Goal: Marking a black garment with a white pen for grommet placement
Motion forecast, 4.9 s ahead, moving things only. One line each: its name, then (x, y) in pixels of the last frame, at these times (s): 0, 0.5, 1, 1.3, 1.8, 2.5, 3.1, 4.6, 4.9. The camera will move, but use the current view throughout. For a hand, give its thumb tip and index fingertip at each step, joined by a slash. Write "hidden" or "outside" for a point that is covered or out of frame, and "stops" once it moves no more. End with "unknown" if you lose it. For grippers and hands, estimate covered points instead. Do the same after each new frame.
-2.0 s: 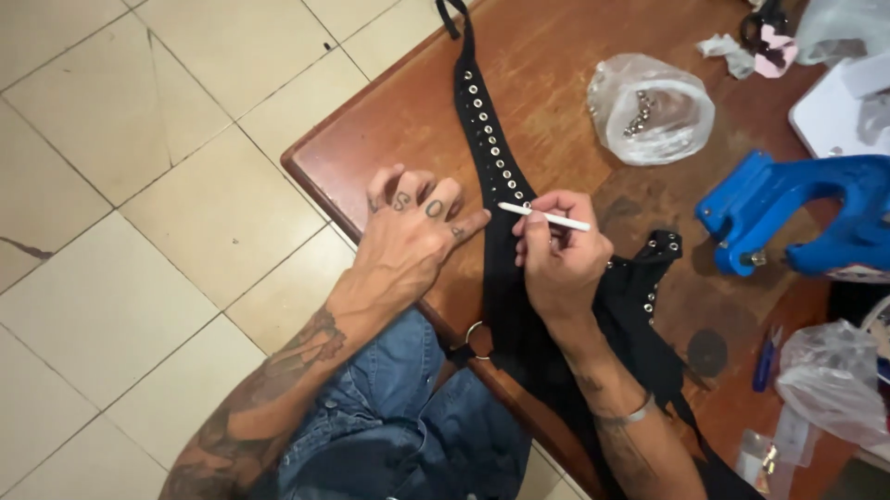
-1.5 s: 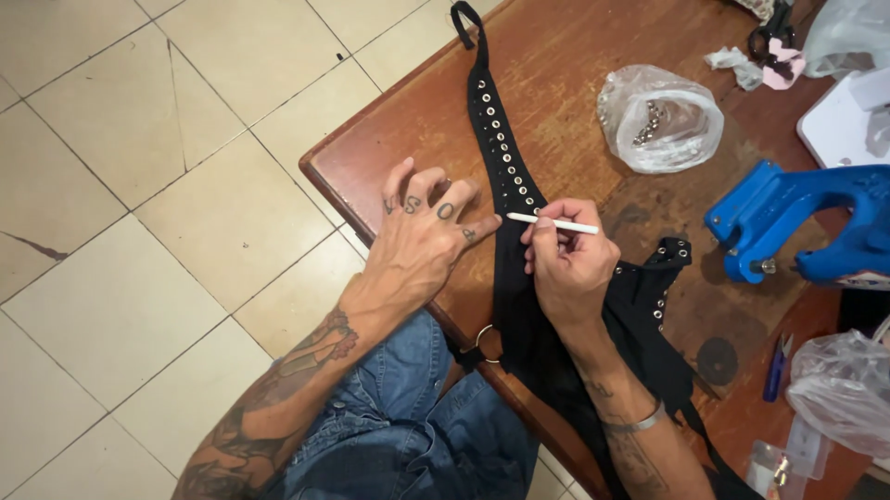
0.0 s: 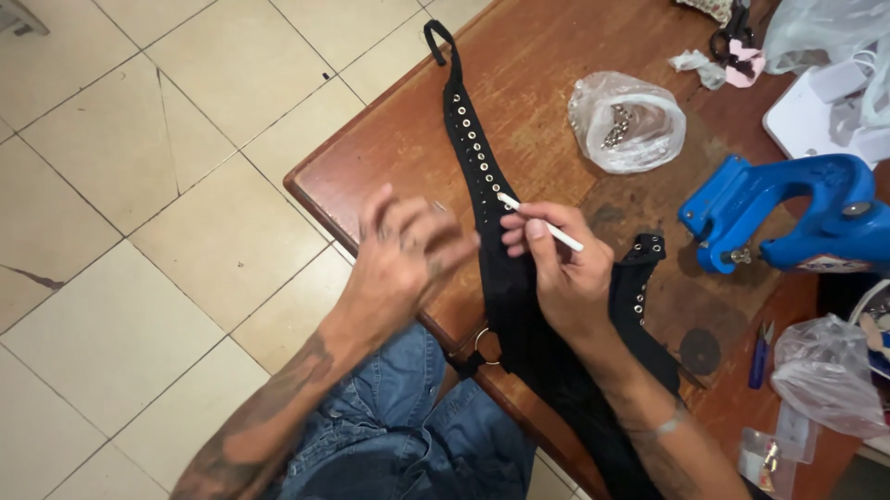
white marking pencil: (540, 222) (536, 228) (529, 247) (526, 242) (524, 248) (517, 246) (533, 250) (525, 253) (522, 256)
left hand: (465, 268)/(479, 250) (453, 382)/(456, 357) (472, 335)/(468, 293) (467, 337)/(464, 271) (457, 313)/(457, 255) (445, 284)/(470, 252) stops
right hand: (533, 219)/(523, 211) (535, 223)/(522, 211) (519, 237)/(520, 239) (521, 237)/(520, 236) (516, 241)/(516, 239) (506, 244)/(508, 244) (525, 248)/(523, 244) (517, 256)/(519, 254) (514, 256)/(516, 256)

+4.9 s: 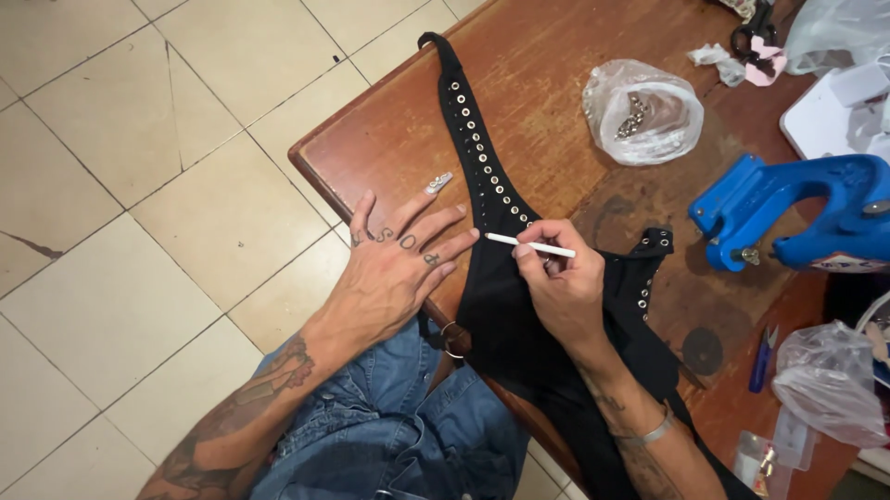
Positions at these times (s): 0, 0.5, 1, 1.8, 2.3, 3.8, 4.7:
white marking pencil: (530, 244) (531, 247) (539, 252) (537, 244) (533, 239) (557, 239) (535, 252)
left hand: (450, 263)/(478, 237) (449, 273)/(476, 237) (456, 276)/(482, 249) (462, 269)/(479, 253) (463, 270)/(482, 253) (467, 276)/(478, 255) (477, 295)/(478, 256)
right hand: (521, 244)/(524, 244) (521, 245)/(524, 246) (533, 249)/(535, 246) (531, 243)/(530, 240) (530, 232)/(529, 239) (556, 231)/(547, 233) (529, 245)/(523, 247)

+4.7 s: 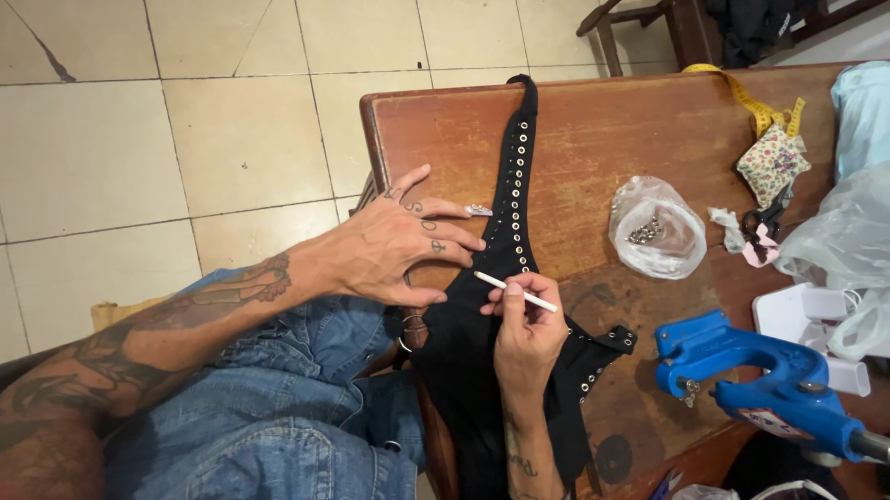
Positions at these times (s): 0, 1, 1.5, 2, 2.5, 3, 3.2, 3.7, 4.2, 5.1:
white marking pencil: (516, 290) (521, 298) (502, 307) (522, 304) (511, 304) (506, 302) (502, 308) (512, 313) (506, 308) (516, 305)
left hand: (450, 299)/(468, 266) (448, 301)/(470, 269) (448, 299)/(469, 267) (448, 299)/(469, 267) (446, 299)/(469, 265) (446, 298)/(469, 266) (445, 299)/(467, 267) (446, 305)/(469, 266) (437, 312)/(472, 265) (439, 320)/(476, 264)
right hand: (514, 281)/(509, 281) (514, 294)/(517, 291) (498, 298)/(495, 295) (522, 300)/(520, 298) (509, 300)/(507, 299) (501, 296)/(500, 298) (498, 302)/(498, 302) (510, 309)/(510, 311) (505, 301)/(500, 301) (518, 302)/(515, 297)

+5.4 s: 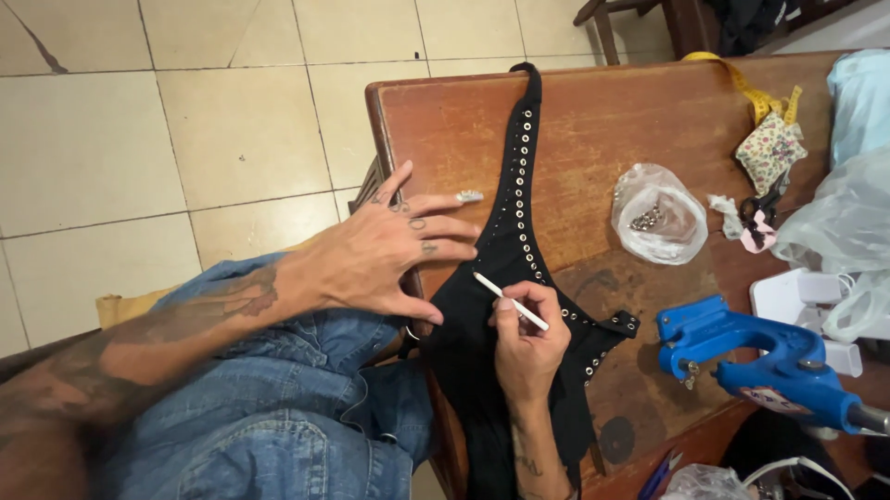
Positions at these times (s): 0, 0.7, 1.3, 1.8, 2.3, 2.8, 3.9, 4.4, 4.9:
white marking pencil: (510, 300) (501, 304) (544, 297) (518, 284) (515, 293) (507, 295) (505, 297) (495, 300) (532, 300)
left hand: (440, 329)/(475, 258) (432, 318)/(434, 307) stops
right hand: (506, 298)/(507, 297) (495, 300)/(497, 297) (536, 291)/(537, 285) (518, 277)/(513, 278) (516, 281)/(510, 284) (504, 284)/(500, 285) (502, 285)/(495, 296) (484, 286)/(483, 304) (521, 289)/(519, 297)

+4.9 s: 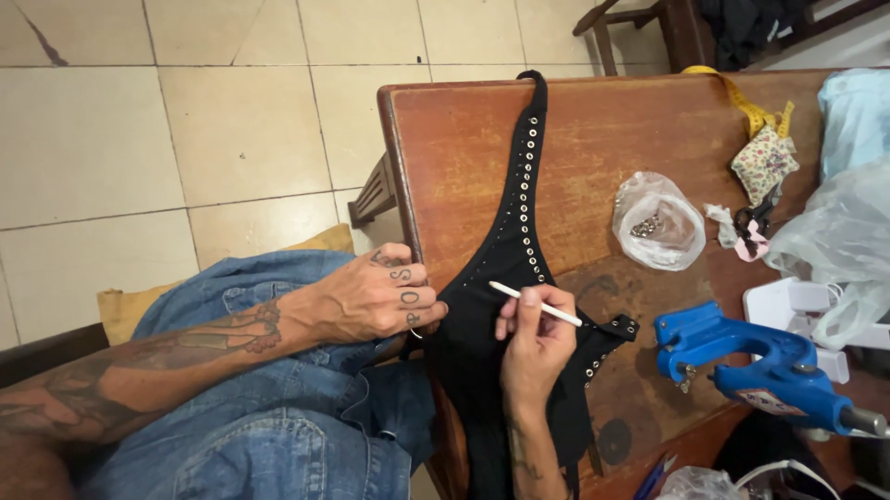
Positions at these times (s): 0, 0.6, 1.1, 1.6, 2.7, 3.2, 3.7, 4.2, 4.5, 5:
white marking pencil: (535, 303) (503, 312) (489, 311) (524, 318) (484, 321) (482, 329) (494, 317) (482, 321) (486, 319) (706, 379)
right hand: (525, 292)/(522, 299) (500, 299)/(491, 303) (482, 304)/(477, 307) (521, 308)/(516, 310) (476, 315)/(475, 314) (469, 327)/(465, 316) (490, 313)/(495, 315) (480, 316)/(480, 317) (479, 313)/(479, 322) (694, 370)/(709, 382)

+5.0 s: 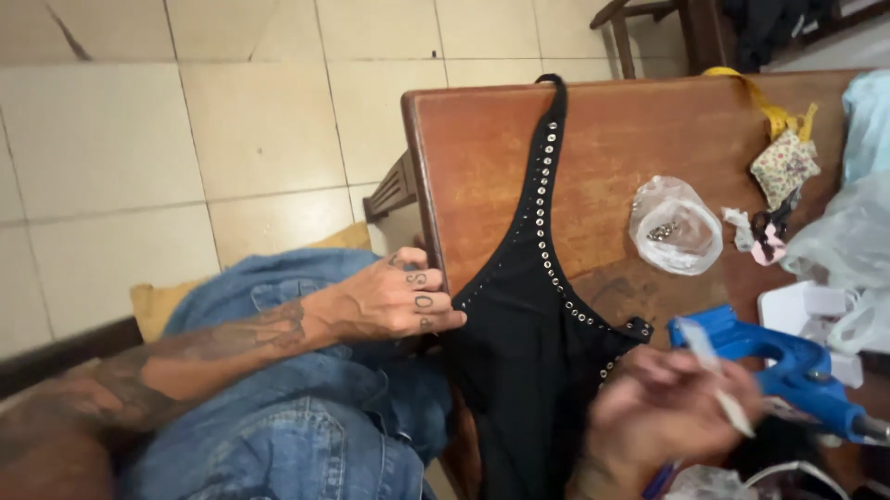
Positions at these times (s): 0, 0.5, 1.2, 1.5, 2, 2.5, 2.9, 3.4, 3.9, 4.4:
white marking pencil: (716, 375) outside (697, 498) (696, 475) (671, 461) stops
black garment with grommets: (521, 368) (521, 368) (521, 368) (521, 368) (521, 368) (521, 368) (504, 363) stops
blue thread snips: (661, 481) (661, 481) (661, 481) (671, 479) outside (602, 215) (597, 175) (620, 183) (619, 168) (581, 173)
left hand: (449, 310)/(465, 312) (383, 212)/(391, 194) (438, 141)/(453, 137) (416, 170)/(427, 167) (417, 127)/(431, 109) (542, 128)/(517, 115) (560, 131)/(553, 115) (575, 147)/(557, 111) (578, 140)/(568, 101) (571, 149)/(567, 117)
right hand: (704, 366)/(719, 378) outside outside (659, 480)/(669, 491) outside (586, 209)/(603, 203) (592, 160)/(597, 156) (619, 166)/(612, 169) (606, 165)/(615, 166) (573, 174)/(585, 178)

